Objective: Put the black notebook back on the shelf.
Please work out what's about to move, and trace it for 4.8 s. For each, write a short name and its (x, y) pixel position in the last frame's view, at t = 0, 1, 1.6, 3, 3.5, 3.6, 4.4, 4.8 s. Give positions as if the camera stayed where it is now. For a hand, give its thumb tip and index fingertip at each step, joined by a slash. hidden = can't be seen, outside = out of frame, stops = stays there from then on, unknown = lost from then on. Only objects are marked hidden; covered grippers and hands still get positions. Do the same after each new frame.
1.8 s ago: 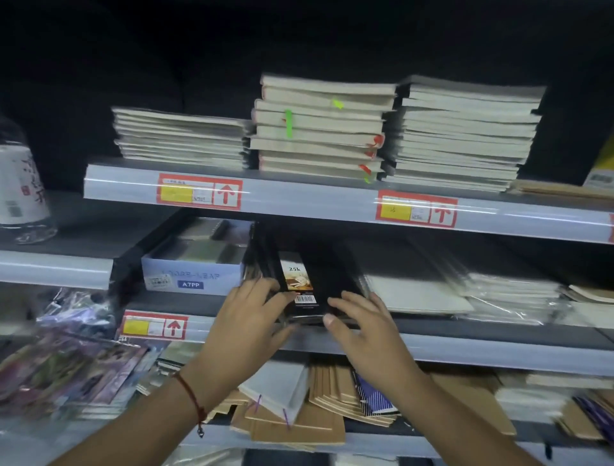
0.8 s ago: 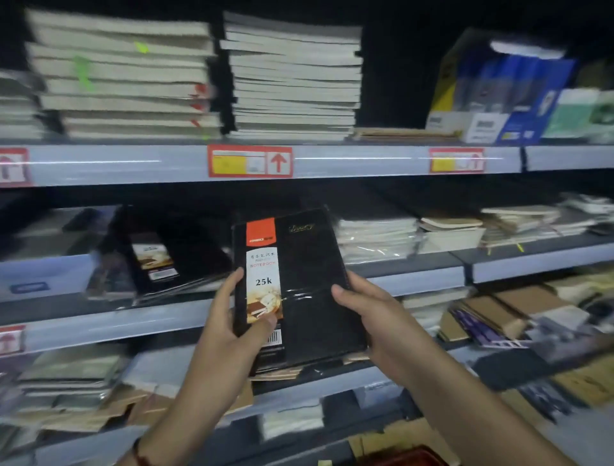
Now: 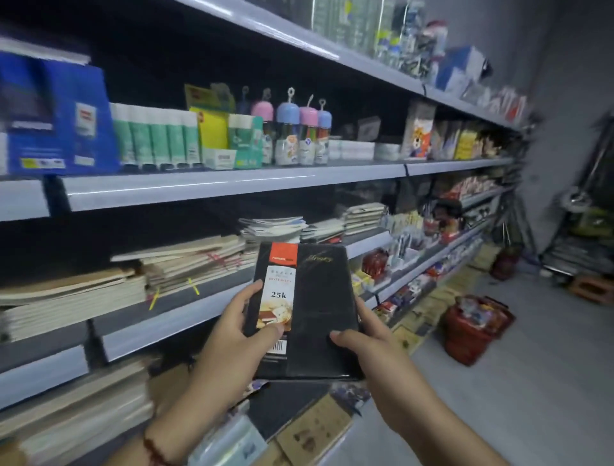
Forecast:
black notebook with 25k label: (305, 309) (349, 228) (341, 220) hidden hidden hidden hidden hidden
left hand: (282, 326)/(272, 284) (352, 233)/(340, 219) (353, 233)/(339, 225) (213, 346)/(159, 338) outside unknown
right hand: (332, 335)/(329, 288) (362, 230)/(357, 219) (357, 233)/(345, 219) (261, 312)/(230, 291) outside outside unknown

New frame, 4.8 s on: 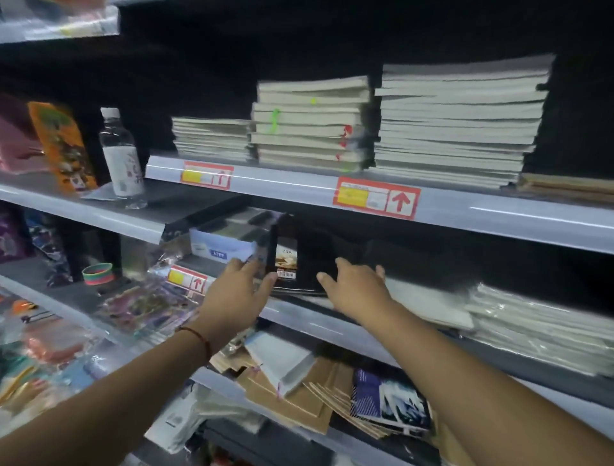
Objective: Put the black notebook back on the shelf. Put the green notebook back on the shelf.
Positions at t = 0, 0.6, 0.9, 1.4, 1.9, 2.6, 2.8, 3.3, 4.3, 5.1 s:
black notebook with 25k label: (305, 259) (298, 256) (290, 268) (327, 315) outside hidden hidden hidden hidden hidden
left hand: (273, 273)/(264, 266) (265, 269)/(256, 267) (263, 278)/(258, 266) (296, 333)/(289, 296) outside unknown
right hand: (321, 270)/(337, 263) (306, 264)/(332, 253) (307, 274)/(328, 253) (341, 344)/(371, 305) outside unknown

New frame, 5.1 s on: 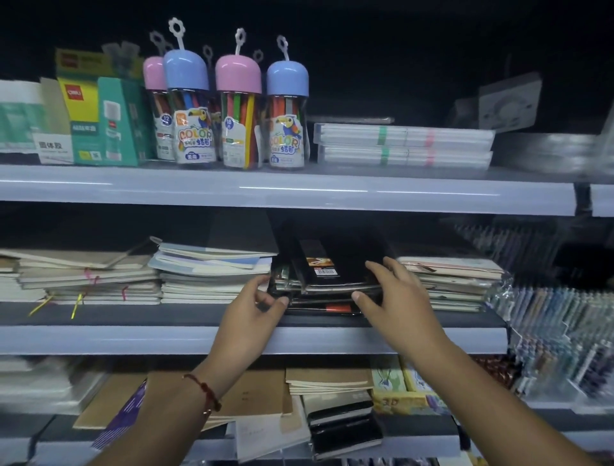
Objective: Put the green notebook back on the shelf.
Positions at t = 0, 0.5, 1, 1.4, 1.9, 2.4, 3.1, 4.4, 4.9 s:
black notebook with 25k label: (336, 263) (337, 251) (347, 251) (344, 252) (342, 250) (343, 243) (347, 272) stops
green and white notebook: hidden hidden (310, 299) (303, 303) (307, 312) (333, 344) (346, 404) outside outside
left hand: (284, 295)/(273, 273) (291, 282)/(278, 256) (295, 288)/(296, 269) (257, 311)/(262, 295) (282, 318)/(288, 319) (289, 362)/(314, 367) (296, 384)/(316, 405) unknown
right hand: (355, 291)/(366, 259) (312, 301)/(304, 266) (322, 292)/(313, 261) (299, 293)/(299, 260) (300, 292)/(303, 257) (315, 288)/(321, 251) (395, 402)/(373, 372) outside outside

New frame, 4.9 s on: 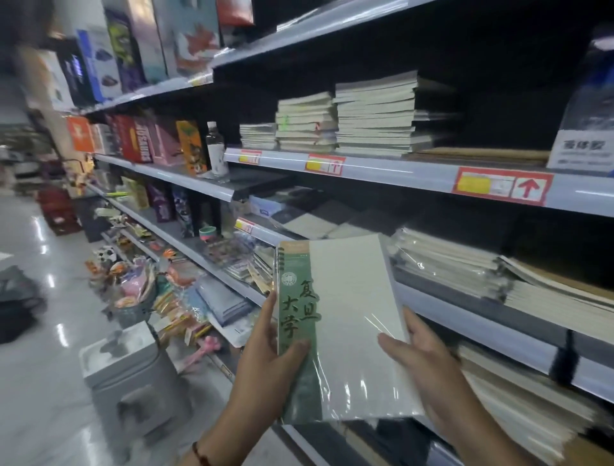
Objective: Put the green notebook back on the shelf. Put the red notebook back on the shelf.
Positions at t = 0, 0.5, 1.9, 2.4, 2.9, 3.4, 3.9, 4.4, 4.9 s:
green and white notebook: (341, 329) (296, 262) (297, 213) stops
left hand: (304, 339)/(277, 286) (269, 264)/(256, 231) (275, 230)/(285, 223) (278, 227)/(288, 219) (322, 279)/(347, 258) outside unknown
right hand: (379, 338)/(377, 306) (316, 270)/(320, 250) (275, 235)/(293, 218) (282, 234)/(297, 216) (355, 292)/(384, 273) outside unknown

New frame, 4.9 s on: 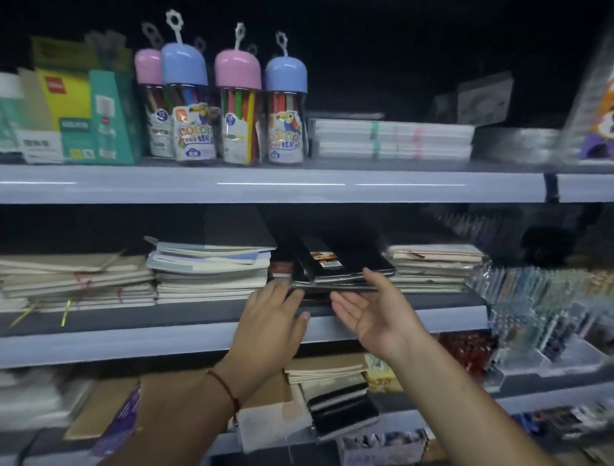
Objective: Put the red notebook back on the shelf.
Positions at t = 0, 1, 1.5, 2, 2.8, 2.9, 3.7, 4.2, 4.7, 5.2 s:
red and white notebook: (283, 272) (316, 298) (317, 298) (324, 320) (302, 389) (285, 398) outside hidden outside outside
left hand: (305, 315)/(298, 301) (300, 312)/(301, 302) (278, 302)/(281, 308) (286, 327)/(295, 328) (204, 405)/(214, 376) outside/(250, 426) outside unknown
right hand: (358, 270)/(344, 284) (367, 259)/(342, 295) (369, 265)/(355, 296) (365, 272)/(356, 288) (335, 327)/(325, 348) (317, 363)/(304, 364) outside unknown

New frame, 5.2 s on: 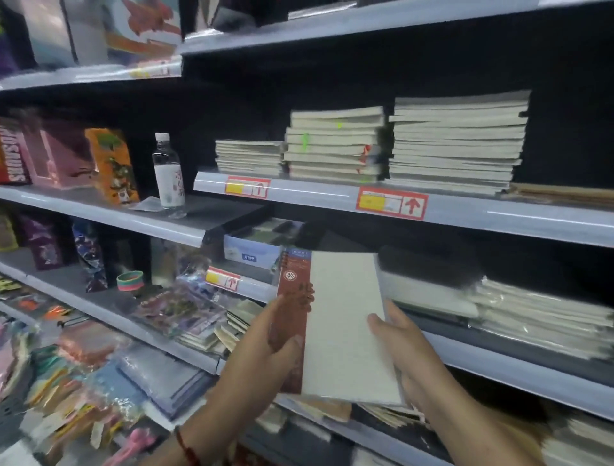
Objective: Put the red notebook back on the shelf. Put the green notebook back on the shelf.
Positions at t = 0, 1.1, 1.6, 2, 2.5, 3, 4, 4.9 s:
red and white notebook: (336, 325) (327, 264) (326, 266) (326, 266) hidden hidden hidden hidden
left hand: (301, 335)/(291, 290) (315, 299)/(316, 271) (288, 293)/(285, 268) (326, 352)/(315, 307) outside unknown
right hand: (369, 317)/(361, 299) (331, 299)/(329, 277) (342, 312)/(346, 285) (465, 387)/(482, 354) outside unknown

